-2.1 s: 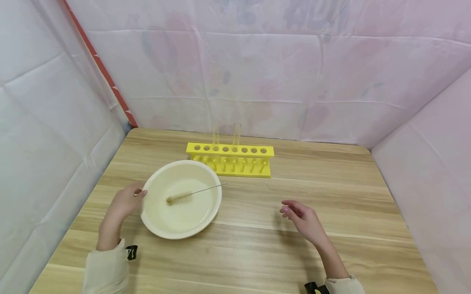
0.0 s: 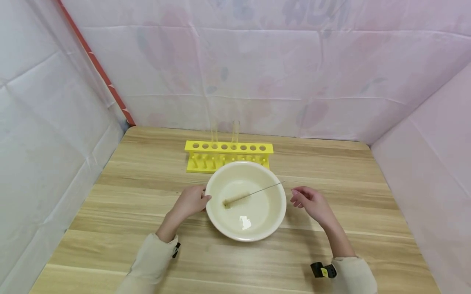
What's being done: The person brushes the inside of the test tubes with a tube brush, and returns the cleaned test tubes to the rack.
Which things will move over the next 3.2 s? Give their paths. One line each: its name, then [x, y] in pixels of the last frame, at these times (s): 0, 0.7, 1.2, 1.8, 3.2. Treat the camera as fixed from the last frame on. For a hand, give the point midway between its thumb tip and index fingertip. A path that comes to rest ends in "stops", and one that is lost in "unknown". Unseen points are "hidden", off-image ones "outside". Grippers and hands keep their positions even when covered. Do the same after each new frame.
left hand: [216, 196] [220, 195] [220, 195] [211, 167] [222, 141]
right hand: [302, 192] [299, 182] [296, 187] stops

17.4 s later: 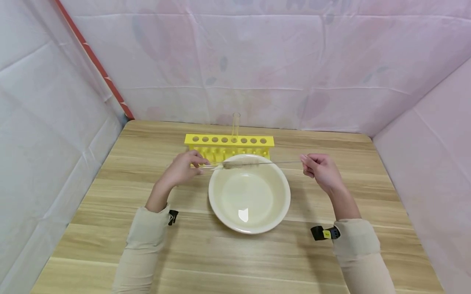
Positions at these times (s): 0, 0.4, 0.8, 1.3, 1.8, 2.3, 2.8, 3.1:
wire-handled tube brush: [263, 163] [269, 166] [288, 165] [278, 168] [277, 169] [270, 168] [260, 163] [255, 162]
clear glass test tube: [198, 167] [197, 168] [187, 168] [196, 168] [197, 167] [202, 168] [206, 163] [208, 163]
left hand: [212, 169] [210, 170] [200, 171] [209, 172] [211, 172] [215, 171] [221, 166] [223, 164]
right hand: [313, 164] [322, 167] [339, 172] [330, 174] [328, 173] [321, 170] [311, 166] [304, 166]

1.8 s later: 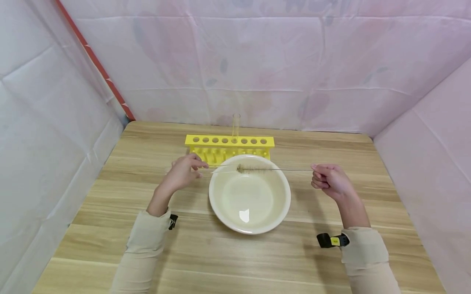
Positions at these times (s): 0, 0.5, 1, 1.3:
wire-handled tube brush: [277, 169] [270, 169] [260, 163] [255, 162]
clear glass test tube: [198, 167] [203, 168] [207, 163] [208, 163]
left hand: [212, 172] [215, 172] [221, 166] [223, 165]
right hand: [327, 173] [321, 171] [311, 167] [303, 166]

